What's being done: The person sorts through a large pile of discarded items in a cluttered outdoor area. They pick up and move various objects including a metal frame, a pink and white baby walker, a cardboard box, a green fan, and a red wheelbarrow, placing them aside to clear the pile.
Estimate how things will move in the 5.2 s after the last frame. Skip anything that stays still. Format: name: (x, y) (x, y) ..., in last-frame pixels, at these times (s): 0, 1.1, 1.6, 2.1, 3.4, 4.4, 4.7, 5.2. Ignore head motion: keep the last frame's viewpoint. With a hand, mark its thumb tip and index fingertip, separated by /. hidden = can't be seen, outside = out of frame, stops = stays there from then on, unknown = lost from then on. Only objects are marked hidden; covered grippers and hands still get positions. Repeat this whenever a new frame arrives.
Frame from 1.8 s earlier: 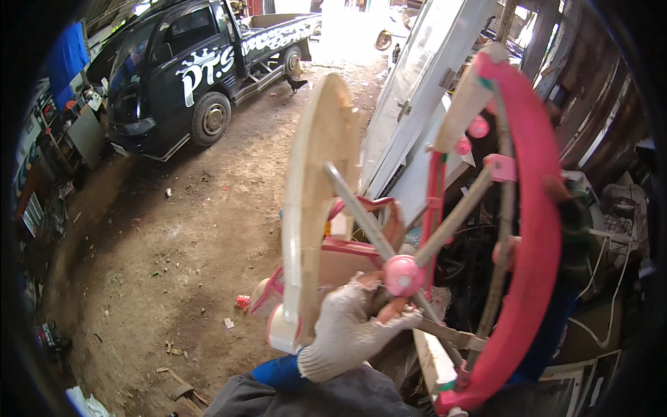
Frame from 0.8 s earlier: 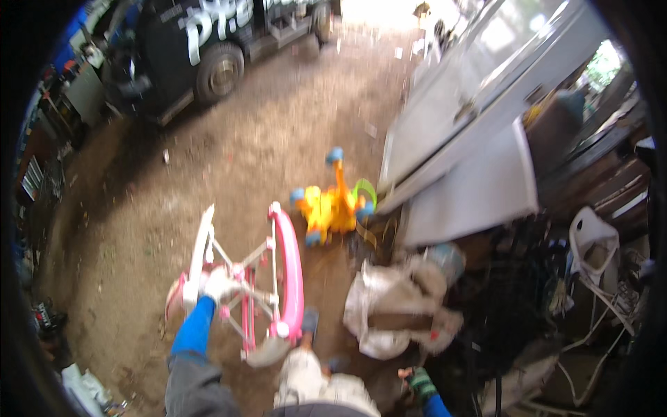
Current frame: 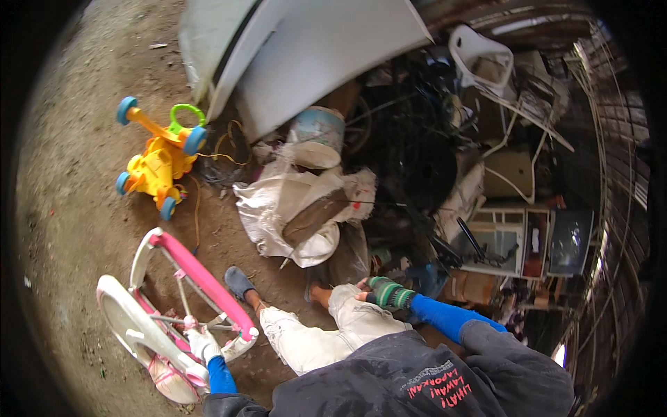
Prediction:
pink and white baby walker: (175, 313) (420, 252) stops
rolled translucent plastic sheet: (450, 208) (450, 208) (450, 208) (450, 208) (536, 150) (535, 170) (530, 150) (522, 73)
left hand: (197, 326)/(189, 325) (276, 300)/(265, 295) (244, 243)/(233, 237) (406, 171)/(397, 158) (440, 176)/(443, 168) (504, 161)/(502, 171) (498, 135)/(490, 128) (485, 45)/(487, 57)
right hand: (358, 299)/(361, 286) (421, 261)/(423, 250) (459, 210)/(461, 207) (450, 184)/(441, 194) (511, 167)/(514, 164) (525, 219)/(516, 213) (524, 201)/(507, 191) (515, 100)/(502, 91)

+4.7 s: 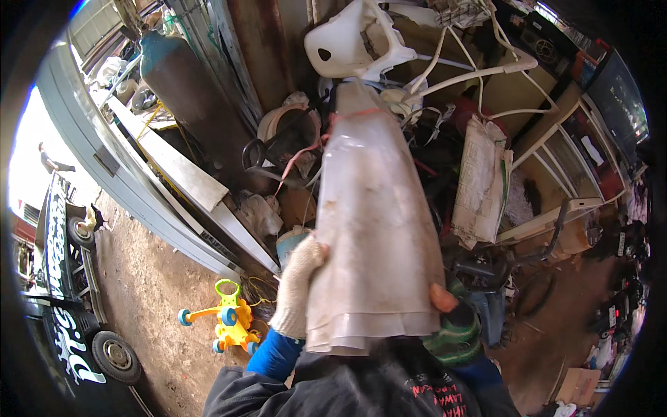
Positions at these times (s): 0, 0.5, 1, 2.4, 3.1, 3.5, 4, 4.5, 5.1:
rolled translucent plastic sheet: (373, 219) (276, 143) (235, 126) (272, 107) stops
folded white printed sacks: (482, 182) (482, 182) (482, 182) (481, 178) (491, 182) (497, 187) (489, 189) (466, 186) (349, 81)
left hand: (321, 242)/(322, 227) (226, 161)/(247, 157) (188, 181)/(194, 177) (433, 195)/(424, 185) (429, 206)/(416, 201) (428, 205)/(419, 203) (432, 197)/(419, 193) (410, 203)/(413, 208) (325, 100)/(323, 89)
right hand: (431, 284)/(412, 271) (306, 164)/(296, 164) (208, 136)/(218, 145) (446, 203)/(476, 197) (494, 201)/(500, 195) (505, 200)/(509, 199) (510, 187)/(511, 188) (507, 165)/(495, 169) (429, 41)/(415, 36)

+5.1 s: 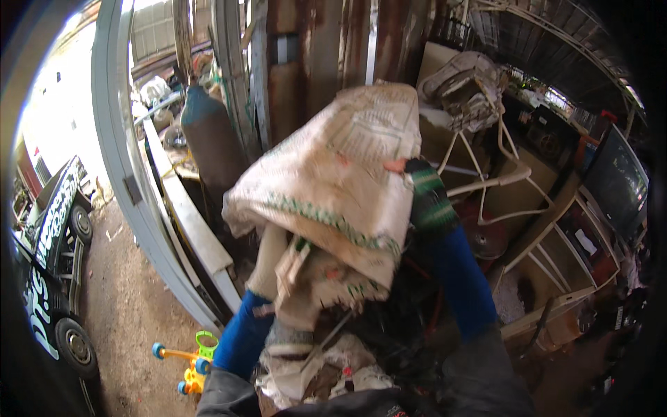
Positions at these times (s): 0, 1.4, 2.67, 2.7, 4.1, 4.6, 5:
folded white printed sacks: (328, 193) (343, 104) (343, 104) (343, 104) (343, 104) (343, 104) hidden
green and black standing fan: hidden (441, 279) (433, 276) (432, 277) (359, 393) (237, 337) (215, 397)
left hand: (290, 216)/(294, 202) (408, 308)/(397, 303) (384, 301)/(377, 281) (380, 304)/(373, 282) outside/(219, 394) (245, 369)/(227, 324) (231, 408)/(215, 391)
right hand: (391, 165)/(382, 158) (415, 298)/(417, 304) (395, 289)/(399, 290) (392, 289)/(396, 290) (303, 378)/(311, 366) (222, 362)/(230, 341) (265, 327)/(251, 302)

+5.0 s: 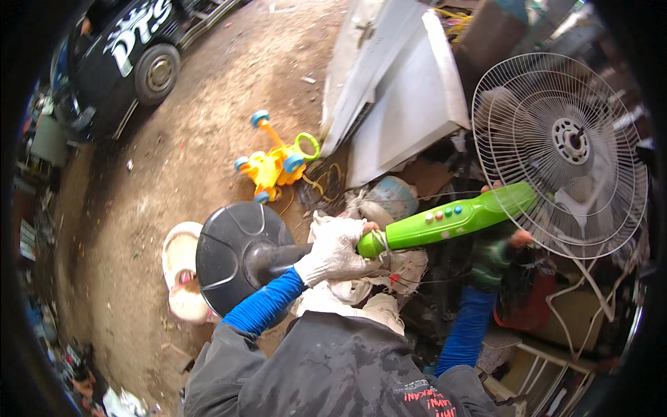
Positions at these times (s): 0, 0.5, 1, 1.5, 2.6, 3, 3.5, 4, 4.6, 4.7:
green and black standing fan: (380, 240) (306, 224) (294, 231) (301, 231) (355, 270) stops
left hand: (379, 260)/(379, 231) (299, 257)/(295, 245) (282, 261)/(281, 257) (288, 247)/(280, 244) (450, 227)/(438, 223) (445, 227)/(433, 222) (432, 222)/(429, 217) (433, 224)/(428, 217) stops
right hand: (521, 241)/(497, 200) (338, 196)/(332, 191) (300, 212)/(310, 211) (315, 209)/(323, 210) (473, 258)/(464, 257) (477, 248)/(471, 239) (471, 216)/(467, 212) (459, 203)/(454, 199) (470, 216)/(466, 212) (477, 223)/(474, 219)

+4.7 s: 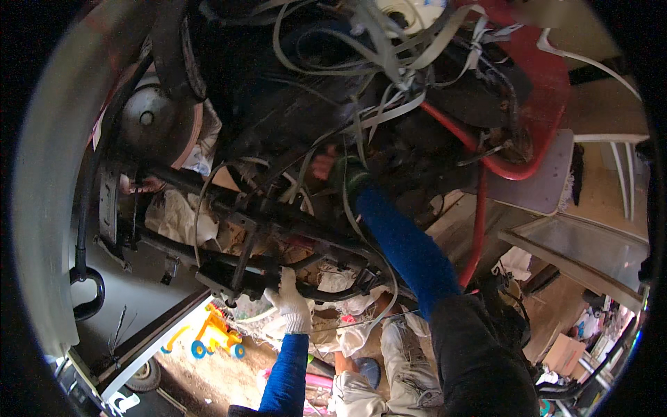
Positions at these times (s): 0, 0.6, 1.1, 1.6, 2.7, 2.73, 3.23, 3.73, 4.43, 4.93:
tangle of grey straps with black plastic piece: (380, 63) (380, 63) (380, 63) (344, 57) (408, 62) (414, 60) (491, 112) (421, 133) (399, 156) (388, 152)
black plastic bag: (297, 120) (302, 92) (312, 116) stops
left hand: (284, 272)/(274, 273) (275, 270)/(267, 267) (257, 277)/(263, 266) (268, 276)/(259, 281) (271, 270)/(260, 267) (271, 269)/(261, 267) (283, 257)/(274, 253) (278, 259)/(261, 260) (270, 269)/(262, 264) (266, 275)/(260, 269)
right hand: (324, 140)/(317, 138) (325, 99)/(320, 97) (422, 130)/(414, 121) (456, 67)/(467, 55) (552, 110)/(554, 104) (557, 116)/(559, 110) (570, 156)/(571, 130) (474, 177)/(465, 163) (414, 197)/(419, 193) (433, 162)/(436, 153)

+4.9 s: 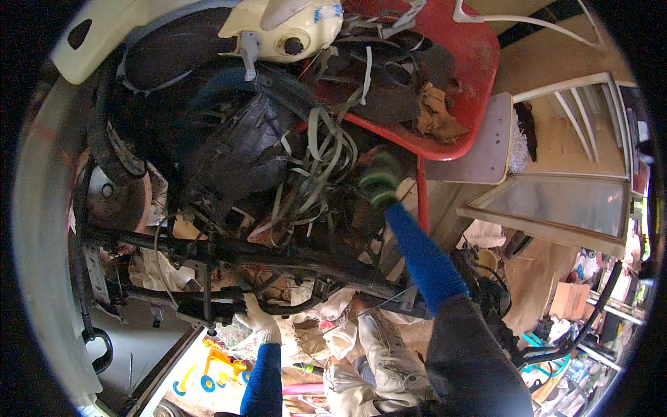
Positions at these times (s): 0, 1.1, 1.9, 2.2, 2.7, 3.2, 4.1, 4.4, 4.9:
left hand: (242, 301)/(236, 297) (249, 304)/(236, 312) (246, 300)/(240, 302) (248, 299)/(241, 299) (248, 303)/(246, 301) (257, 291)/(254, 293) (252, 297)/(243, 300) stops
right hand: (363, 165)/(366, 155) (401, 117)/(407, 105) (386, 15)/(393, 12) (382, 25)/(394, 22) (265, 78)/(274, 70) (284, 75)/(280, 68) (312, 68)/(320, 62) (373, 24)/(366, 10) (384, 16)/(377, 5)

